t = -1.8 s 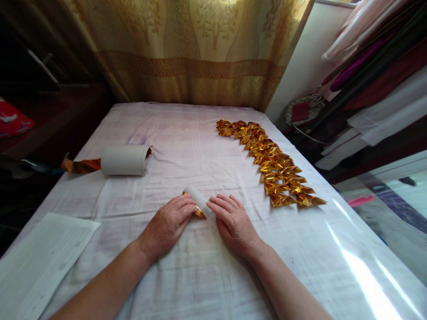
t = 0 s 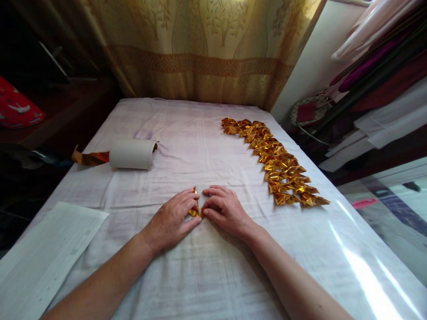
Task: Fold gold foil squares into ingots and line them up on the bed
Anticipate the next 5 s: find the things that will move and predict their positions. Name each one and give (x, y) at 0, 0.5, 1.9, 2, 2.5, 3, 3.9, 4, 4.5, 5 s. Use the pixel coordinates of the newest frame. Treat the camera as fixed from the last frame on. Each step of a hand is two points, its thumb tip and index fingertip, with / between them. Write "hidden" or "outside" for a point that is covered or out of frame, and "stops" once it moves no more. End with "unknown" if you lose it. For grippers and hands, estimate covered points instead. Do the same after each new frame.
left hand: (198, 217)/(197, 214) (200, 217)/(197, 215) (199, 216)/(198, 214) (199, 216)/(199, 213) (194, 218)/(203, 216) (186, 210)/(208, 200) (194, 216)/(200, 217) (195, 219)/(202, 216) (195, 223)/(208, 213) (195, 223)/(207, 213)
right hand: (204, 210)/(203, 210) (204, 211)/(203, 210) (211, 201)/(204, 204) (213, 200)/(205, 202) (220, 195)/(210, 187) (217, 199)/(208, 198) (208, 205)/(203, 207) (208, 204)/(204, 207) (208, 202)/(204, 204) (206, 205)/(204, 203)

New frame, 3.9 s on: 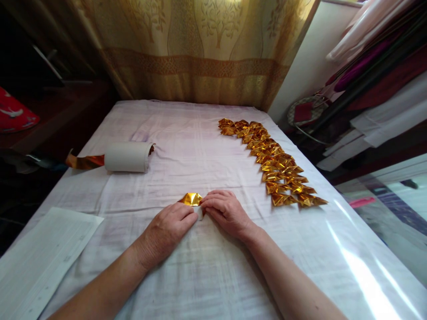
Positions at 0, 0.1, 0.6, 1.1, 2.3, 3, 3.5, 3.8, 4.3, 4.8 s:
left hand: (191, 220)/(197, 220) (192, 222)/(199, 219) (192, 226)/(205, 216) (192, 227)/(204, 216) (178, 212)/(179, 208) (182, 213)/(184, 209) (184, 210)/(184, 207) (183, 210)/(184, 208) (182, 202)/(181, 202) (178, 200)/(182, 195)
right hand: (205, 208)/(200, 210) (205, 207)/(201, 210) (205, 205)/(201, 207) (203, 208)/(201, 206) (202, 212)/(199, 208) (206, 209)/(200, 210) (202, 219)/(198, 210) (201, 214)/(197, 211) (203, 199)/(201, 201) (204, 196)/(203, 198)

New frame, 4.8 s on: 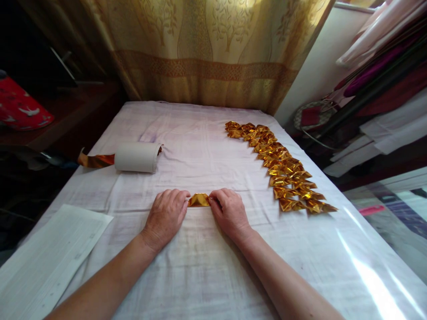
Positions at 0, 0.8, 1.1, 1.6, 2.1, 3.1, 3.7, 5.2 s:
gold foil square with white backing: (199, 200) (199, 198) (202, 197) (206, 197) (205, 197) (198, 199) (198, 198) (200, 177)
left hand: (186, 201)/(190, 197) (196, 217)/(200, 197) (195, 214)/(201, 198) (204, 205)/(206, 193) (203, 206)/(206, 192) (177, 215)/(182, 206) (193, 207)/(198, 199) (193, 179)/(194, 177)
right hand: (211, 198)/(210, 200) (200, 215)/(199, 194) (207, 214)/(206, 194) (208, 213)/(209, 194) (203, 213)/(207, 192) (200, 216)/(206, 194) (198, 217)/(198, 195) (211, 179)/(204, 179)

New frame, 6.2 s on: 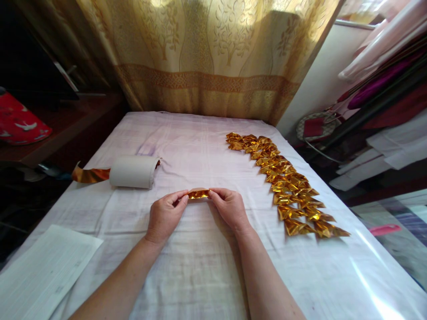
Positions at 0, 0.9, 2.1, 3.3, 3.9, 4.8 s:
gold foil square with white backing: (198, 194) (197, 194) (235, 155) (240, 154) stops
gold foil square with white backing: hidden hidden hidden hidden (138, 168) (187, 189)
left hand: (186, 196)/(188, 193) (185, 197)/(188, 194) (185, 196)/(186, 188) (165, 182)/(165, 175) (147, 180)/(131, 167) (190, 203)/(187, 198)
right hand: (210, 192)/(205, 192) (207, 194)/(201, 195) (247, 158)/(248, 161) (214, 183)/(210, 183) (215, 185)/(210, 186) (218, 201)/(213, 184)

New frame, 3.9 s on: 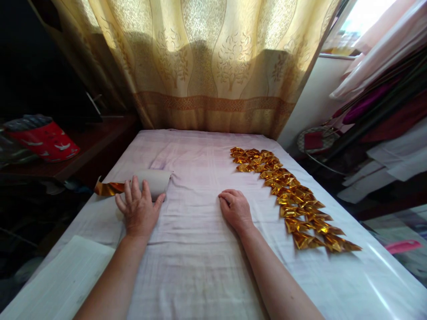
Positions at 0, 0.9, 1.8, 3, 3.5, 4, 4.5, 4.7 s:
gold foil square with white backing: (152, 181) (197, 202) (201, 216) (200, 230) (202, 225) stops
left hand: (160, 193)/(146, 181) (200, 215)/(197, 210) (198, 241)/(204, 219) (191, 226)/(194, 216) (192, 218)/(192, 215) (193, 219)/(196, 217) (195, 220)/(198, 214) (195, 217)/(195, 212)
right hand: (222, 198)/(217, 198) (226, 213)/(221, 196) (205, 247)/(207, 217) (212, 226)/(209, 228) (213, 218)/(213, 215) (213, 218)/(211, 218) (216, 218)/(212, 207) (217, 216)/(213, 208)

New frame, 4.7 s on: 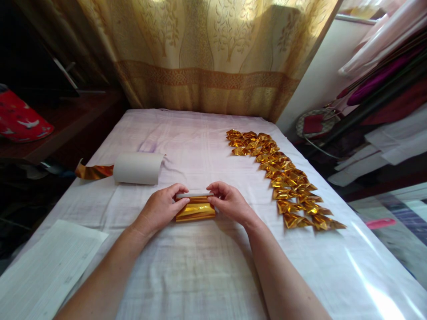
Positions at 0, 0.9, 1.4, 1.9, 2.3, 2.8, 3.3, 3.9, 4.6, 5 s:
left hand: (187, 200)/(187, 195) (187, 199)/(186, 204) (187, 199)/(187, 204) (188, 200)/(187, 197) (190, 203)/(188, 204) (194, 209)/(188, 207) (197, 217)/(189, 207) (198, 222)/(190, 208) stops
right hand: (209, 199)/(206, 192) (210, 200)/(208, 198) (209, 197)/(207, 197) (211, 199)/(208, 200) (212, 200)/(206, 204) (205, 204)/(207, 204) (207, 217)/(208, 208) (205, 223)/(207, 209) (217, 199)/(212, 198) (210, 222)/(209, 224)

